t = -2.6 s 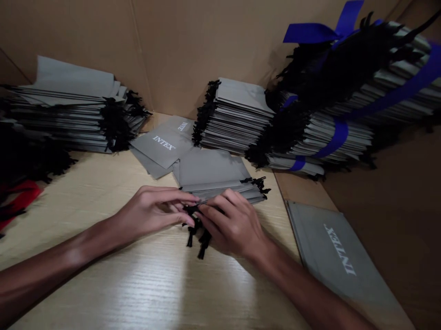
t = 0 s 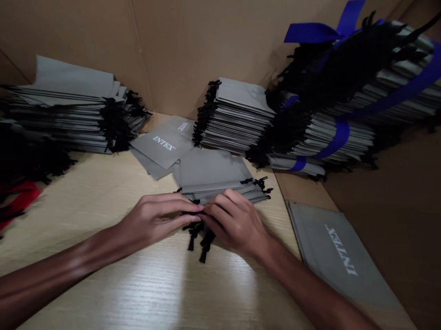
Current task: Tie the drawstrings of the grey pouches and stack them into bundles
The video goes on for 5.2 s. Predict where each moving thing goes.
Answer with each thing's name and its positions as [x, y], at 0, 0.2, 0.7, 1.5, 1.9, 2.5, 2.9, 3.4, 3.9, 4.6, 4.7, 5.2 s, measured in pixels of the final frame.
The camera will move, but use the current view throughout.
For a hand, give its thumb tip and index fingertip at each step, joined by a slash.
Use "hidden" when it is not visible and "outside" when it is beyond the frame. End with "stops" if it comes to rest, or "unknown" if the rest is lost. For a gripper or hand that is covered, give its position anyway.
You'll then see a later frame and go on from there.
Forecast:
left hand: [196, 218]/[206, 210] [197, 219]/[205, 213] [196, 216]/[196, 217] [196, 220]/[202, 214] [195, 220]/[193, 224] [189, 195]/[191, 194] [183, 195]/[181, 189] [184, 196]/[182, 196] [192, 202]/[194, 198] [191, 218]/[194, 217] [192, 218]/[192, 216] [210, 263]/[211, 246]
right hand: [202, 213]/[203, 214] [200, 215]/[202, 213] [208, 218]/[204, 224] [203, 218]/[203, 217] [210, 220]/[208, 232] [211, 216]/[207, 217] [221, 207]/[215, 209] [209, 236]/[214, 224] [218, 217]/[217, 223] [220, 264]/[209, 245] [222, 253]/[210, 244] [211, 217]/[211, 210]

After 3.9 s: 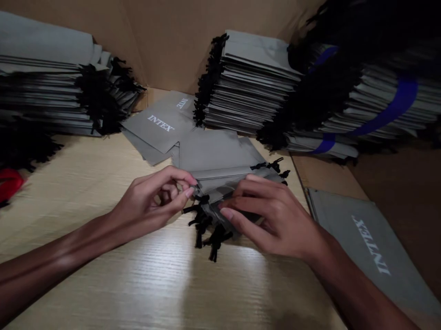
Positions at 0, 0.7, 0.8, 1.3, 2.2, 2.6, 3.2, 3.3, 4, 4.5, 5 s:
left hand: [191, 192]/[194, 188] [191, 210]/[194, 208] [192, 210]/[193, 208] [214, 262]/[215, 243] [204, 223]/[211, 217] [198, 220]/[211, 210] [195, 217]/[202, 215] [199, 223]/[204, 220] [204, 228]/[217, 224] [206, 218]/[203, 213] [204, 205]/[208, 213]
right hand: [223, 210]/[222, 216] [226, 261]/[212, 240] [228, 248]/[214, 239] [215, 209]/[214, 199] [213, 227]/[211, 223] [231, 228]/[217, 229] [227, 226]/[215, 223] [226, 225]/[214, 223] [225, 224]/[210, 222] [221, 221]/[214, 213] [222, 215]/[215, 209]

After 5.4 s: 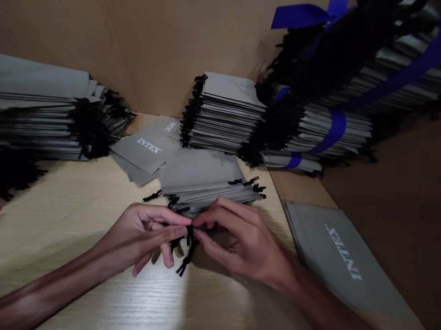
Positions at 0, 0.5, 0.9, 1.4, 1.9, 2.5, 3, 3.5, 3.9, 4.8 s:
left hand: [193, 227]/[190, 230] [194, 230]/[190, 230] [196, 228]/[191, 227] [194, 227]/[189, 228] [198, 226]/[195, 224] [186, 236]/[187, 239] [175, 237]/[169, 255] [182, 231]/[179, 247] [182, 227]/[193, 225] [171, 220]/[183, 225]
right hand: [198, 231]/[194, 227] [197, 234]/[195, 231] [201, 227]/[197, 230] [201, 227]/[195, 231] [201, 228]/[193, 227] [200, 233]/[192, 231] [192, 243]/[185, 248] [197, 234]/[191, 234] [198, 231]/[194, 233] [195, 230]/[190, 231]

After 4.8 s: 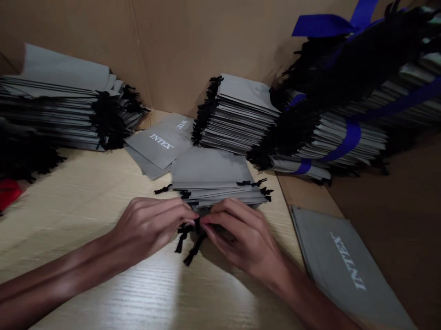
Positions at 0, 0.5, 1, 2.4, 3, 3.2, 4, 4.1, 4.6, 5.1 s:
left hand: [183, 213]/[195, 219] [180, 221]/[194, 224] [197, 224]/[197, 230] [194, 233]/[195, 231] [189, 231]/[194, 233] [188, 232]/[194, 234] [195, 236]/[193, 234] [193, 239]/[193, 236] [188, 246]/[190, 243] [192, 247]/[189, 239]
right hand: [206, 224]/[201, 225] [208, 224]/[202, 228] [209, 234]/[203, 230] [208, 233]/[202, 228] [206, 237]/[202, 236] [204, 240]/[200, 236] [206, 233]/[200, 234] [205, 234]/[202, 236] [204, 239]/[199, 242] [199, 240]/[196, 239]

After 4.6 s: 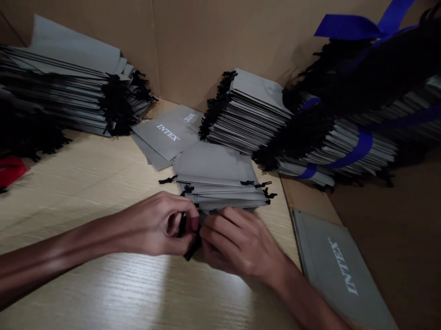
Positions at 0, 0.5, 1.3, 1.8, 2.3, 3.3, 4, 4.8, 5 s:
left hand: [190, 238]/[192, 235] [195, 239]/[192, 231] [202, 228]/[198, 216] [194, 215]/[204, 205] [197, 216]/[205, 205] [195, 210]/[198, 207] [194, 223]/[193, 221] [191, 208]/[178, 221] [189, 207]/[177, 220]
right hand: [207, 232]/[202, 235] [203, 233]/[201, 231] [206, 217]/[203, 213] [205, 215]/[203, 209] [206, 212]/[205, 209] [203, 212]/[201, 208] [213, 221]/[202, 224] [211, 218]/[207, 219] [212, 217]/[207, 220]

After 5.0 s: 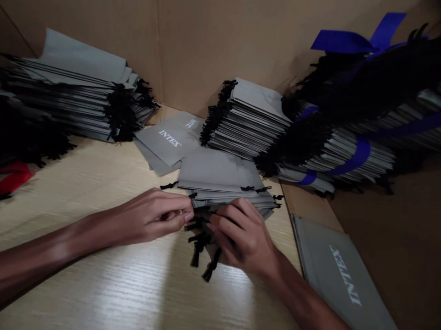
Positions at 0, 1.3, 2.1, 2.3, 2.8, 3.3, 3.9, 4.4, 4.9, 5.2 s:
left hand: [190, 214]/[178, 226] [202, 229]/[202, 217] [199, 221]/[193, 221] [199, 224]/[194, 222] [198, 246]/[199, 234] unknown
right hand: [214, 224]/[208, 226] [212, 223]/[209, 229] [208, 227]/[207, 224] [215, 226]/[214, 216] [238, 207]/[232, 211] [225, 225]/[217, 221] [211, 237]/[200, 237] [207, 232]/[202, 232] [210, 230]/[204, 228] [211, 225]/[207, 224]

